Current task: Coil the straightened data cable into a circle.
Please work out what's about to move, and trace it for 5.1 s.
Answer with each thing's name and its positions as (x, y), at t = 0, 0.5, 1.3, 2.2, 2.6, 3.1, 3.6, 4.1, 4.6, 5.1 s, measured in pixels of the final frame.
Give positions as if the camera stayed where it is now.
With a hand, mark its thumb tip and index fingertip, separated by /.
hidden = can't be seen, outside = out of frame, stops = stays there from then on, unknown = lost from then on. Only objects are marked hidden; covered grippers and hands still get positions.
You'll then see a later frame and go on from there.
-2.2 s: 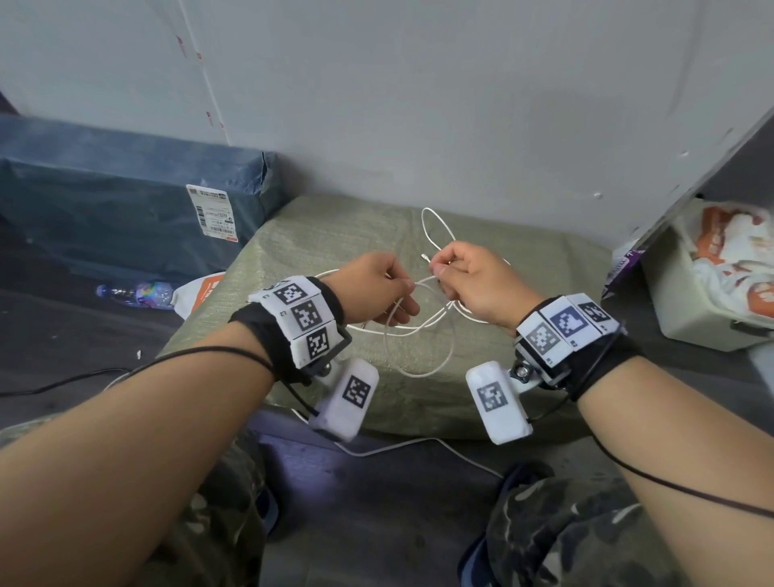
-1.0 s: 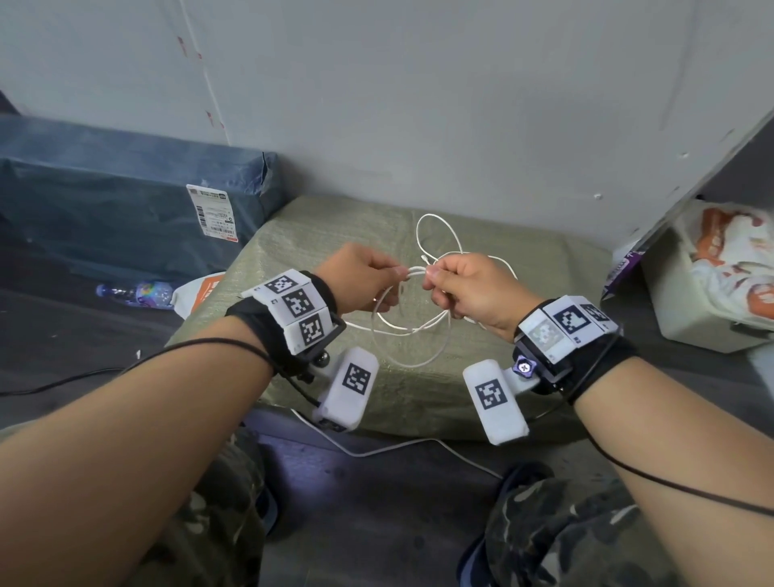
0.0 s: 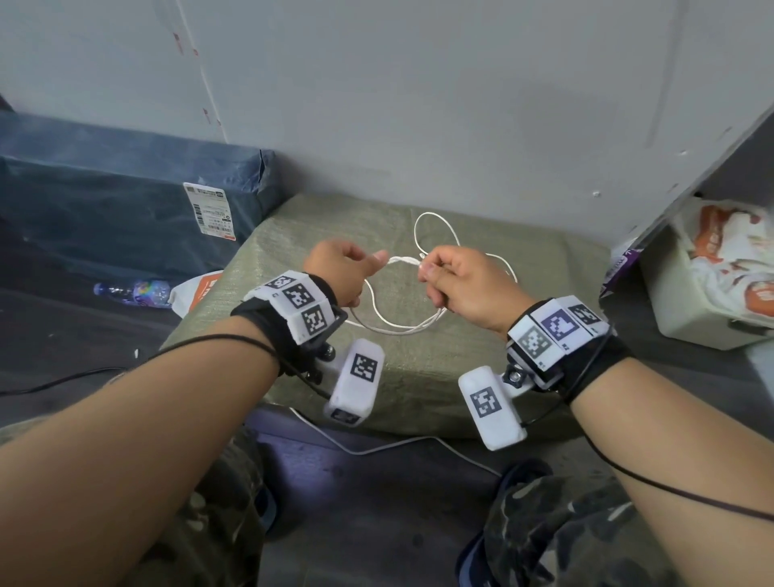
white data cable: (400, 295) (421, 290) (427, 287) (413, 300) (410, 301) (408, 300) (404, 307) (412, 307) (406, 278) (400, 273)
left hand: (390, 249)/(372, 265) (405, 268)/(414, 260) (388, 268)/(400, 244) (396, 269)/(404, 282) (395, 255)/(398, 274) (392, 248)/(399, 274) (408, 260)/(409, 292) (406, 248)/(404, 279) (375, 217)/(362, 239) (371, 210)/(365, 235)
right hand: (423, 266)/(421, 281) (453, 250)/(452, 271) (450, 250)/(446, 269) (424, 261)/(434, 287) (425, 260)/(426, 287) (424, 259)/(421, 284) (416, 267)/(418, 293) (418, 263)/(418, 290) (420, 245)/(410, 288) (414, 241)/(388, 284)

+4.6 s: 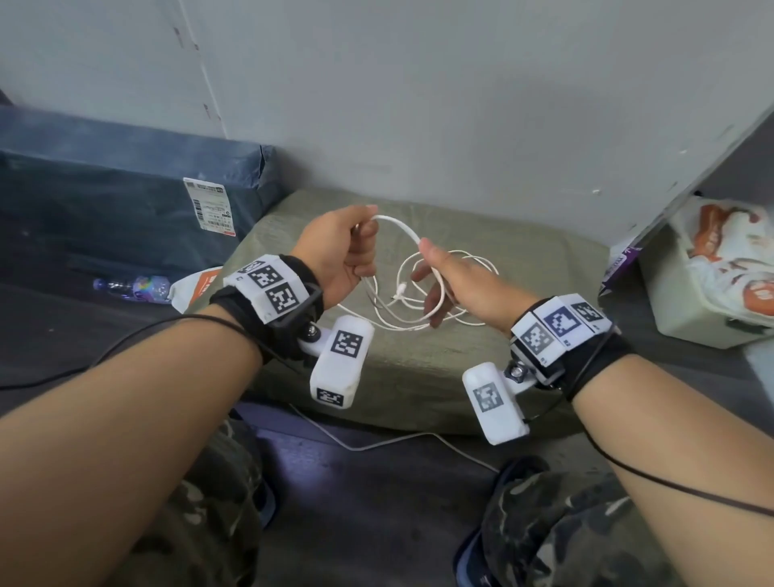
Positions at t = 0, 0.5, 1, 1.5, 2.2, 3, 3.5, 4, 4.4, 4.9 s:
white data cable: (405, 274) (399, 268) (396, 274) (405, 289) (403, 324) (416, 302) (419, 299) (415, 285) (408, 265) (405, 270)
left hand: (375, 212)/(362, 235) (371, 205)/(365, 230) (359, 234)/(359, 245) (384, 230)/(392, 273) (430, 260)/(412, 297) (408, 249)/(411, 275) (411, 242)/(406, 276) (398, 228)/(388, 252) (386, 202)/(371, 235) (386, 251)/(388, 269)
right hand: (419, 241)/(409, 284) (413, 237)/(388, 280) (420, 258)/(416, 268) (422, 251)/(423, 261) (407, 274)/(418, 268) (426, 245)/(424, 272) (423, 246)/(431, 277) (430, 238)/(433, 267) (434, 232)/(428, 257) (430, 229)/(426, 246)

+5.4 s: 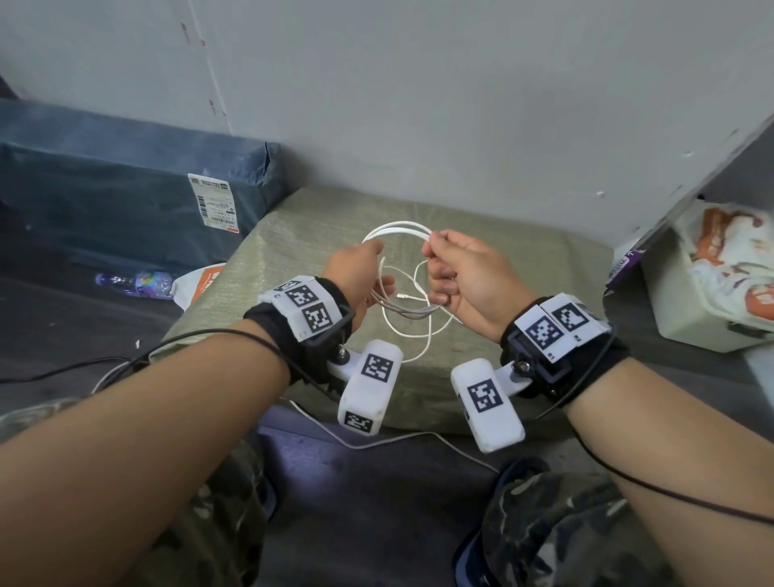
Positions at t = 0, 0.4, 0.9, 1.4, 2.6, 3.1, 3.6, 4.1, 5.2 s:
white data cable: (404, 270) (406, 273) (394, 294) (395, 330) (414, 290) (433, 290) (415, 307) (415, 312) (411, 296)
left hand: (381, 244)/(380, 253) (385, 246)/(380, 260) (382, 239)/(388, 261) (417, 256)/(405, 288) (399, 228)/(396, 258) (402, 267)/(405, 277) (408, 256)/(414, 278) (416, 259)/(419, 288) (407, 231)/(398, 264)
right hand: (432, 238)/(429, 256) (433, 243)/(432, 259) (429, 286)/(416, 296) (424, 265)/(425, 287) (431, 247)/(431, 269) (449, 245)/(450, 268) (419, 259)/(421, 283) (418, 256)/(412, 284) (427, 239)/(424, 271)

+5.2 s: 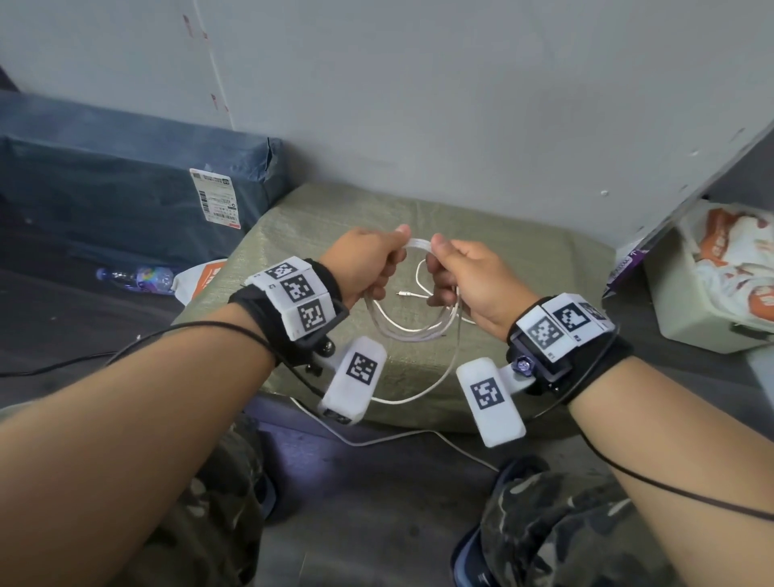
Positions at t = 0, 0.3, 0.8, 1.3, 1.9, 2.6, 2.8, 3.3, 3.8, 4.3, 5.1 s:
white data cable: (414, 294) (418, 299) (415, 298) (408, 254) (418, 327) (412, 328) (413, 301) (414, 299) (418, 296) (417, 296) (412, 306)
left hand: (411, 228)/(401, 261) (412, 227)/(402, 260) (412, 230)/(401, 261) (375, 198)/(371, 227) (420, 244)/(418, 301) (423, 251)/(413, 289) (407, 232)/(405, 268) (411, 222)/(399, 267) (407, 222)/(398, 262) (414, 228)/(401, 267) (416, 236)/(404, 271)
right hand: (431, 236)/(427, 269) (425, 236)/(420, 270) (419, 245)/(421, 276) (423, 242)/(424, 262) (413, 284)/(415, 305) (417, 273)/(420, 260) (429, 267)/(433, 282) (418, 267)/(426, 281) (420, 267)/(426, 283) (420, 267)/(427, 281) (413, 268)/(421, 285)

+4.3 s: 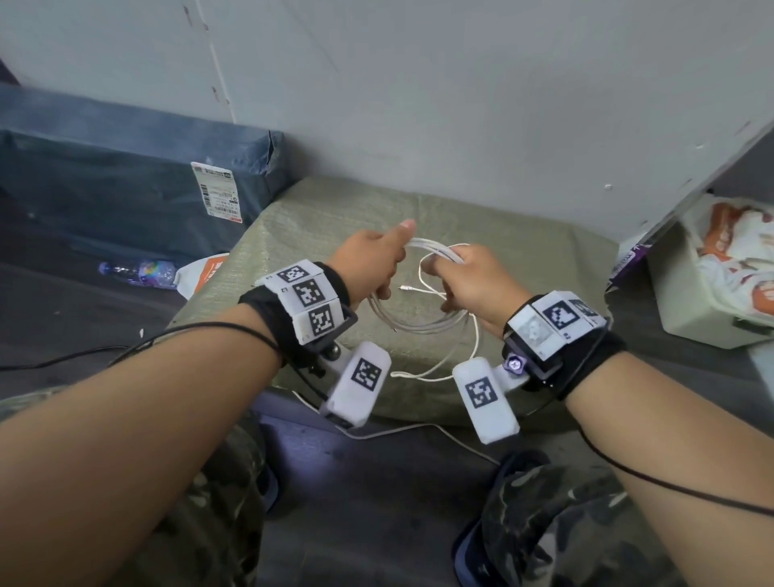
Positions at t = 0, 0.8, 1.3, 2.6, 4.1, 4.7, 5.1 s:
white data cable: (418, 289) (414, 299) (413, 301) (418, 319) (424, 288) (422, 296) (420, 295)
left hand: (416, 220)/(403, 260) (418, 229)/(406, 264) (428, 222)/(403, 268) (438, 259)/(416, 284) (418, 220)/(406, 261) (427, 229)/(411, 277) (425, 232)/(406, 268)
right hand: (422, 260)/(428, 274) (415, 261)/(422, 279) (411, 256)/(430, 280) (423, 284)/(427, 268) (425, 265)/(429, 279) (426, 260)/(430, 280) (422, 266)/(432, 279)

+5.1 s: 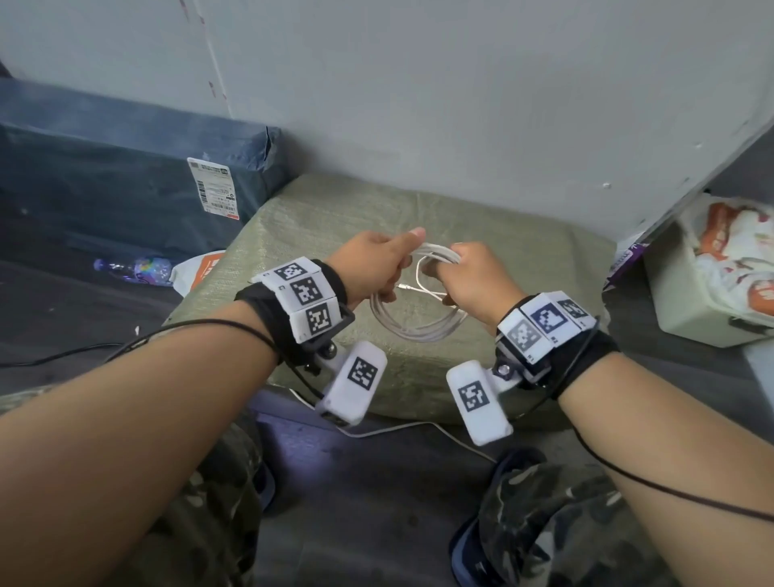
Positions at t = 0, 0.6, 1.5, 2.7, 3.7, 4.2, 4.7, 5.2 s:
white data cable: (418, 293) (423, 310) (419, 289) (411, 274) (422, 331) (410, 317) (411, 313) (415, 309)
left hand: (425, 230)/(405, 266) (435, 238)/(416, 283) (417, 226)/(403, 262) (407, 215)/(391, 255) (426, 303)/(435, 297) (418, 277)/(425, 286) (415, 256)/(417, 274) (396, 260)/(404, 279)
right hand: (421, 264)/(431, 277) (421, 270)/(424, 287) (421, 263)/(429, 273) (425, 246)/(431, 258) (413, 303)/(414, 286) (399, 294)/(417, 282) (424, 279)/(442, 288) (424, 269)/(434, 259)

